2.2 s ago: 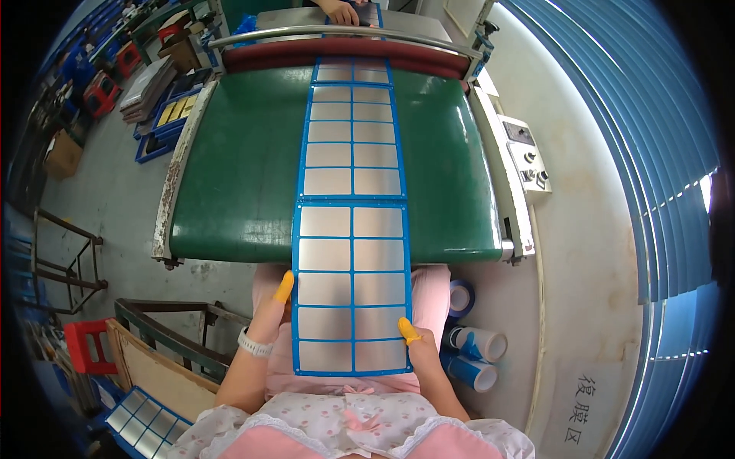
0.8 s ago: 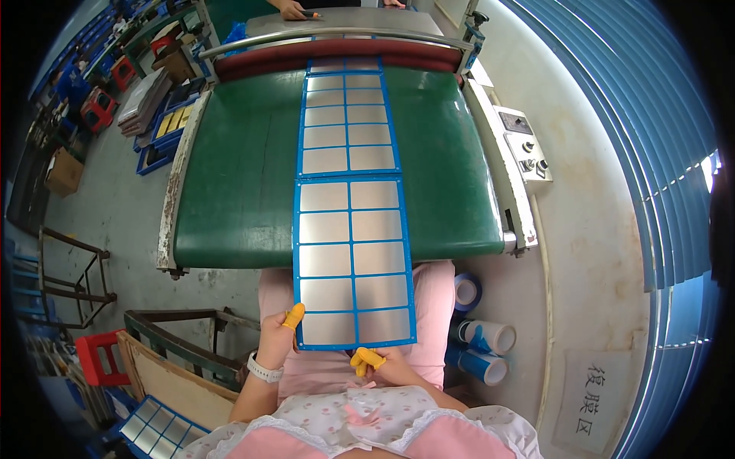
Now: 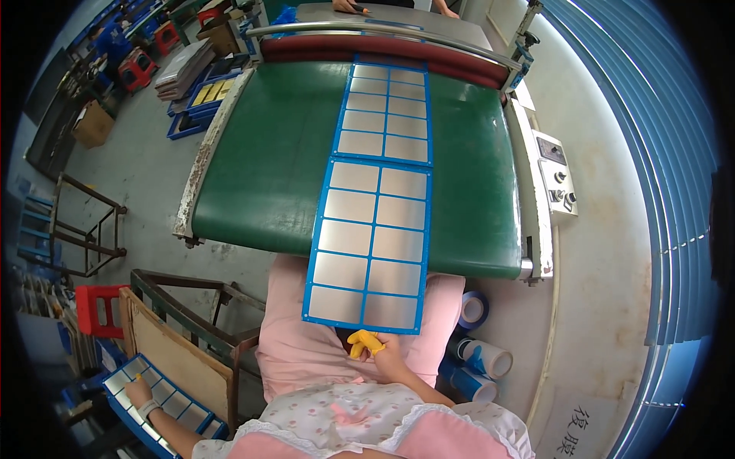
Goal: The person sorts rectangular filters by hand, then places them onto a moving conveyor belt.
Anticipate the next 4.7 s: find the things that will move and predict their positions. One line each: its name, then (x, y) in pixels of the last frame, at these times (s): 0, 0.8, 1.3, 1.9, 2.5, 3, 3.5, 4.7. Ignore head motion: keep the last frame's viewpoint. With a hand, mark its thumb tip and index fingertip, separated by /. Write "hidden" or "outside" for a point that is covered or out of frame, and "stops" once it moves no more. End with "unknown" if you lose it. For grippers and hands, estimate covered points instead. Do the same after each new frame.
blue-gridded silver rectangular panel: (371, 241) (385, 223) (373, 212) (376, 201) (373, 195) stops
blue-gridded silver rectangular panel: (161, 405) (158, 396) (153, 397) (118, 361) (286, 315) (367, 334) (360, 325) (368, 301)
left hand: (131, 377)/(125, 386) (118, 364)/(114, 372) (105, 375)/(102, 381) (74, 357)/(74, 363) (225, 277)/(229, 273) (329, 309)/(337, 302) (324, 300)/(332, 290) (326, 273)/(335, 272)
right hand: (362, 337)/(353, 339) (372, 318)/(360, 322) (364, 308)/(351, 311) (361, 296)/(350, 292) (398, 282)/(377, 284) (429, 317)/(423, 301) (422, 310)/(414, 291) (418, 352)/(413, 356)

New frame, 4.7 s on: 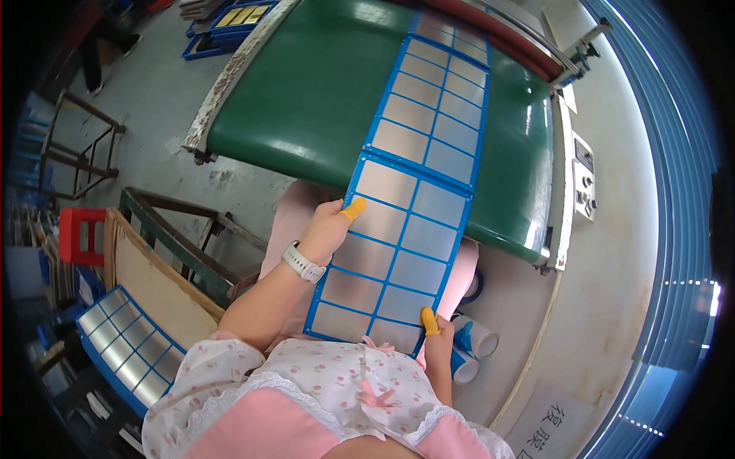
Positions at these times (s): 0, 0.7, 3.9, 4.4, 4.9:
blue-gridded silver rectangular panel: (396, 249) (405, 248) (444, 194) (421, 207) (423, 197)
blue-gridded silver rectangular panel: (131, 347) (137, 348) hidden (164, 375) (149, 332)
left hand: (354, 210)/(363, 211) (103, 329)/(94, 346) unknown
right hand: (429, 314)/(422, 318) (444, 298)/(436, 303) (482, 241)/(475, 239) (443, 273)/(435, 275) (446, 262)/(435, 266)

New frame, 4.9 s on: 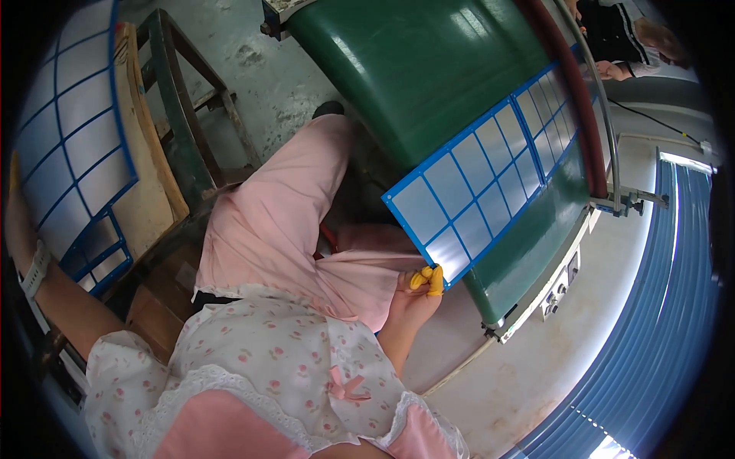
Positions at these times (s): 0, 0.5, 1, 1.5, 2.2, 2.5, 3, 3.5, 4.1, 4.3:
blue-gridded silver rectangular panel: (471, 204) (475, 196) (550, 139) stops
blue-gridded silver rectangular panel: (67, 143) (313, 141) (387, 286) (383, 278) (390, 261) (394, 257) (402, 253) (405, 245) (438, 233) (439, 229)
blue-gridded silver rectangular panel: (92, 252) (92, 252) (92, 252) (92, 252) (92, 252) (92, 252) (92, 252) (92, 252) (24, 177) (24, 176)
right hand: (442, 273)/(432, 271) (440, 276)/(434, 258) (439, 304)/(435, 298) (424, 298)/(429, 290) (430, 286)/(436, 271) (436, 279)/(437, 270) (412, 318)/(401, 312) (420, 309)/(412, 306) (442, 275)/(424, 264) (443, 272)/(426, 261)

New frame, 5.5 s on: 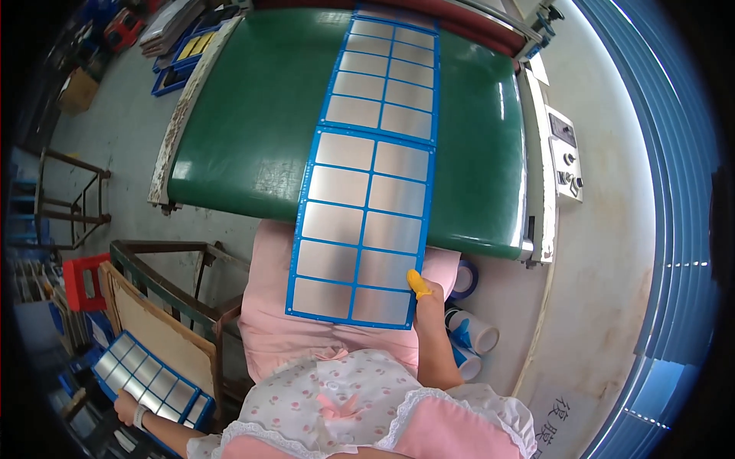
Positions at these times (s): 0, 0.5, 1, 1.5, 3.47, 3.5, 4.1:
blue-gridded silver rectangular panel: (363, 224) (358, 213) (360, 203) (369, 191) (379, 148) (379, 146) (390, 94)
blue-gridded silver rectangular panel: (145, 379) (141, 381) (139, 375) (95, 317) (273, 291) (272, 291) (311, 296)
left hand: (118, 386)/(122, 401) (107, 375)/(108, 388) (109, 373)/(109, 382) (73, 361)/(71, 351) (219, 270)/(232, 278) (216, 270)/(230, 276) (262, 267)/(271, 274)
right hand: (414, 279)/(403, 281) (409, 272)/(400, 275) (410, 281)/(404, 300) (397, 288)/(382, 298) (371, 260)/(392, 235) (368, 255)/(390, 228) (388, 254)/(391, 234)

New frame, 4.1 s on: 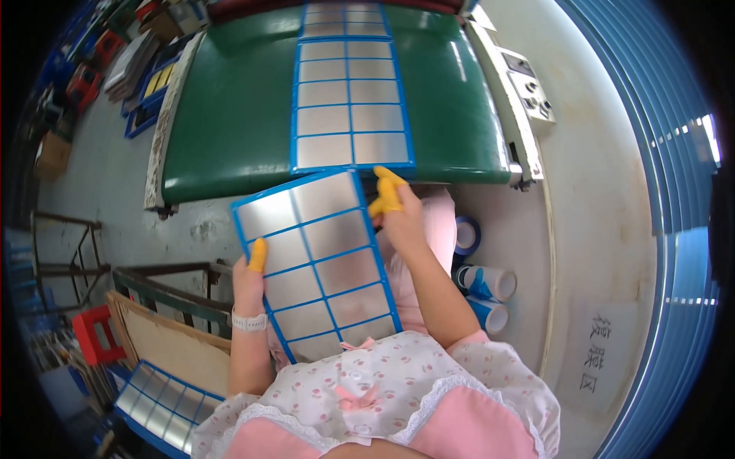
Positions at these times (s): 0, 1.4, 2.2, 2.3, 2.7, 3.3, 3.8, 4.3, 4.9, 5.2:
blue-gridded silver rectangular panel: (316, 273) (359, 230) (356, 213) (356, 209) (349, 202) (356, 187) (359, 170) (355, 166) (353, 162) (353, 157)
blue-gridded silver rectangular panel: (167, 407) (167, 407) (167, 407) (167, 407) (171, 405) (171, 407) (168, 409) (163, 410) (126, 393) (75, 337)
left hand: (260, 242)/(270, 250) (311, 204)/(319, 202) (183, 260)/(192, 258) (140, 307)/(133, 309) (138, 397)/(136, 417) (127, 400)/(133, 421) (110, 395)/(112, 410) (122, 409)/(126, 422) (113, 417)/(113, 419) (75, 372)/(76, 363)
right hand: (381, 199)/(380, 182) (417, 204)/(408, 197) (426, 265)/(416, 272) (426, 259)/(415, 266) (430, 246)/(421, 258) (422, 257)/(413, 258) (413, 239)/(411, 251) (413, 232)/(410, 240) (411, 206)/(404, 217) (414, 192)/(405, 199)

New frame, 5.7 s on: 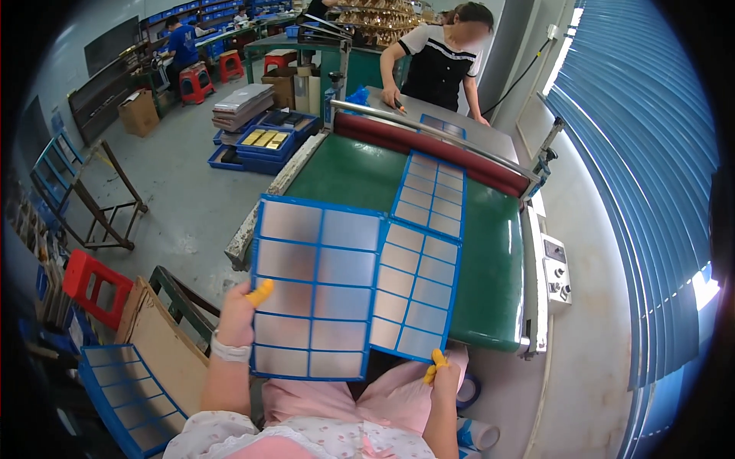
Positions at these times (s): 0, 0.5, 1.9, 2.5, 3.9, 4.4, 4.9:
blue-gridded silver rectangular panel: (411, 293) (419, 258) stops
blue-gridded silver rectangular panel: (315, 287) (385, 351) (386, 381) (390, 371) (400, 361) (401, 348) (409, 345)
left hand: (269, 286)/(274, 279) (343, 343)/(350, 338) (355, 352)/(362, 351) (359, 341)/(366, 340) (334, 321)/(335, 327) (97, 365)/(84, 374) (99, 371)/(95, 381)
right hand: (440, 358)/(434, 359) (449, 345)/(438, 351) (436, 374)/(431, 362) (437, 361)/(434, 351) (435, 395)/(424, 401) (436, 383)/(431, 395) (443, 378)/(438, 388)

